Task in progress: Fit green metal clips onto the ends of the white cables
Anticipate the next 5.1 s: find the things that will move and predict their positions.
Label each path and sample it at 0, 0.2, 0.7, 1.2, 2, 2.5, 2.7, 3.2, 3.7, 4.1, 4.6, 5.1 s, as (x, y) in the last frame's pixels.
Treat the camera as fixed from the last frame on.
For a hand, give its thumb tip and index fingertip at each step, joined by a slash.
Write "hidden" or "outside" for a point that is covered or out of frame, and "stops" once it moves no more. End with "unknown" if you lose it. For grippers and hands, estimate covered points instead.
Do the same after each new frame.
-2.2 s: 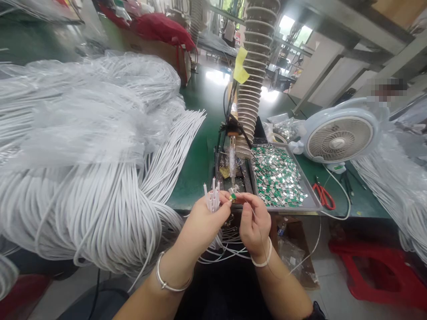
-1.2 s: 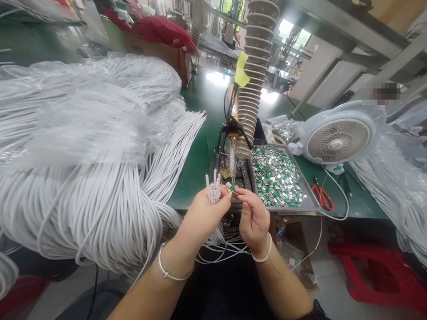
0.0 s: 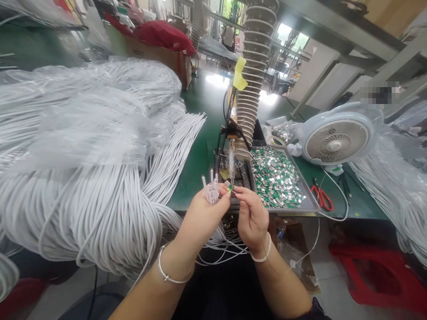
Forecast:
bundle of white cables: (211, 193) (212, 197) (209, 219) (221, 235) (199, 207) (196, 201) (195, 200) (195, 201) stops
thin black tweezers: (246, 180) (246, 180) (246, 180) (246, 180) (250, 189) (250, 197) (249, 200) (242, 198) (241, 197) (240, 195) (243, 193) (247, 191)
thin solder wire: (291, 268) (292, 270) (302, 293) (287, 281) (285, 280) (285, 285) (286, 288) (280, 284) (278, 283) (276, 280) (278, 276) (281, 278)
left hand: (231, 192)/(229, 197) (230, 197)/(228, 203) (227, 213)/(229, 224) (227, 251)/(230, 247) (211, 209)/(214, 209) (207, 202)/(211, 203) stops
right hand: (243, 204)/(234, 197) (243, 206)/(234, 201) (259, 220)/(249, 214) (249, 201)/(245, 203) (259, 194)/(254, 191) (258, 203)/(255, 199) (257, 209)/(253, 206) (251, 205)/(248, 201) (249, 205)/(246, 201) (250, 202)/(246, 198) (251, 197)/(248, 193) (255, 196)/(251, 192)

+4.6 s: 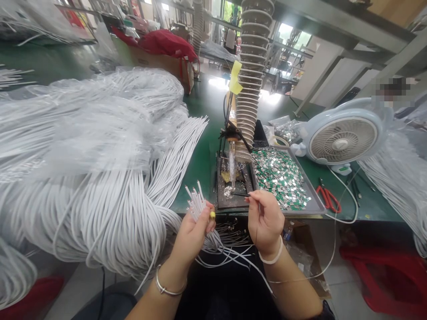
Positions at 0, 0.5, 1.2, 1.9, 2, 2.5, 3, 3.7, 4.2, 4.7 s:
thin black tweezers: (244, 196) (248, 194) (251, 201) (250, 193) (249, 195) (250, 200) (249, 201) (242, 197) (247, 200) (246, 183)
thin solder wire: (280, 282) (284, 284) (286, 292) (284, 285) (283, 287) (286, 294) (291, 301) (289, 288) (290, 294) (286, 281)
right hand: (253, 200)/(249, 196) (257, 198)/(252, 195) (260, 207)/(256, 203) (259, 200)/(255, 196) (259, 203)/(254, 198) (259, 206)/(255, 203) (261, 207)/(254, 207) (254, 201)/(250, 199) (260, 205)/(255, 203) (249, 194)/(243, 185)

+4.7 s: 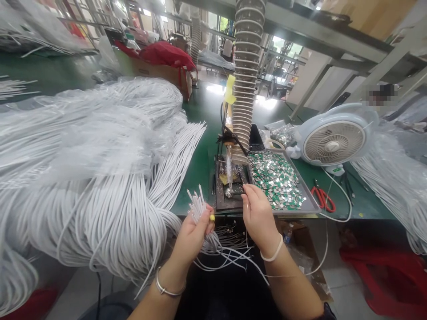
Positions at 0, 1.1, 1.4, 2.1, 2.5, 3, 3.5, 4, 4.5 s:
bundle of white cables: (197, 209) (202, 207) (204, 222) (218, 219) (218, 214) (215, 214) (218, 217) (213, 210) (212, 209)
thin solder wire: (282, 276) (306, 255) (324, 280) (310, 282) (308, 268) (305, 269) (305, 269) (293, 277) (294, 273)
left hand: (211, 210)/(212, 211) (219, 205)/(217, 205) (222, 218)/(221, 221) (234, 213)/(237, 222) (236, 214)/(232, 219) (235, 214)/(232, 219) (235, 216)/(235, 220) (230, 208)/(231, 213) (231, 208)/(230, 214)
right hand: (246, 196)/(240, 187) (268, 186)/(266, 190) (264, 202)/(261, 205) (245, 214)/(242, 222) (239, 211)/(236, 218) (237, 211)/(235, 216) (235, 212)/(238, 217) (243, 204)/(238, 204) (240, 208)/(234, 204)

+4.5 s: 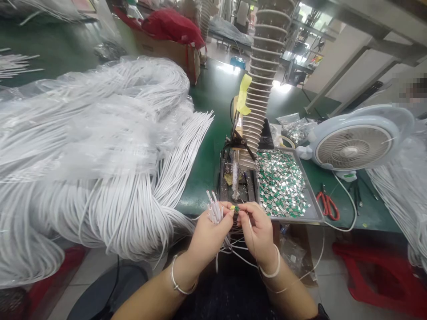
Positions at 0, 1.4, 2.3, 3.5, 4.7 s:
bundle of white cables: (216, 212) (215, 203) (215, 202) (215, 202) (217, 208)
small green metal clip: (237, 209) (236, 201) (237, 201) (238, 200) (236, 207)
thin solder wire: (290, 286) (295, 273) (292, 272) stops
left hand: (234, 212)/(232, 217) (233, 203)/(232, 205) (234, 202)/(232, 204) (235, 202)/(234, 203) (234, 213)/(232, 217)

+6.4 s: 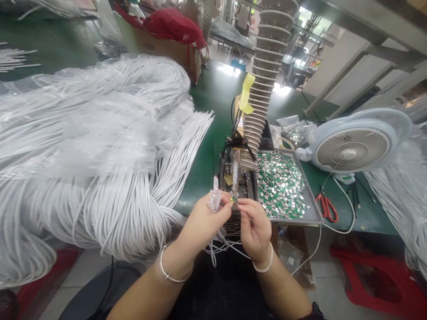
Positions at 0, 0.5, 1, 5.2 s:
bundle of white cables: (215, 200) (218, 220) (212, 216) hidden
small green metal clip: (235, 200) (237, 218) hidden hidden
thin solder wire: (294, 275) (298, 280) (315, 264) (284, 279)
left hand: (232, 204)/(230, 207) (234, 217)/(234, 229) (227, 225)/(223, 219) unknown
right hand: (245, 213)/(236, 209) (246, 220)/(237, 216) (286, 206)/(277, 198) (238, 205)/(235, 205)

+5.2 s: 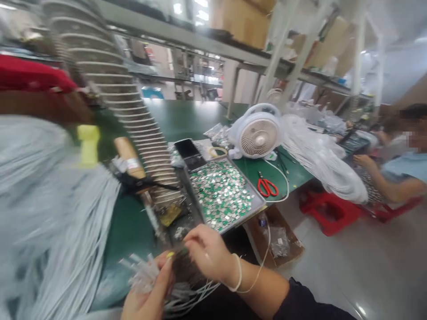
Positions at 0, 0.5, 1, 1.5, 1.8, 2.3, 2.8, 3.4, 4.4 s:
bundle of white cables: hidden (156, 276) (155, 271) (156, 264) (155, 264) (153, 263) (152, 263) (155, 264) (155, 267)
small green metal clip: hidden (180, 253) (179, 249) (178, 244) (177, 243) (176, 243) (175, 242) (176, 244) (177, 248)
thin solder wire: (254, 283) (248, 293) (235, 296) (248, 282) (249, 281) (246, 282) stops
right hand: (186, 244)/(183, 246) (187, 250)/(186, 251) (201, 250)/(188, 239) (194, 253)/(180, 256) (193, 253)/(178, 256) (192, 253)/(176, 255) (190, 254)/(173, 254) (190, 254)/(173, 254) (196, 255)/(179, 253)

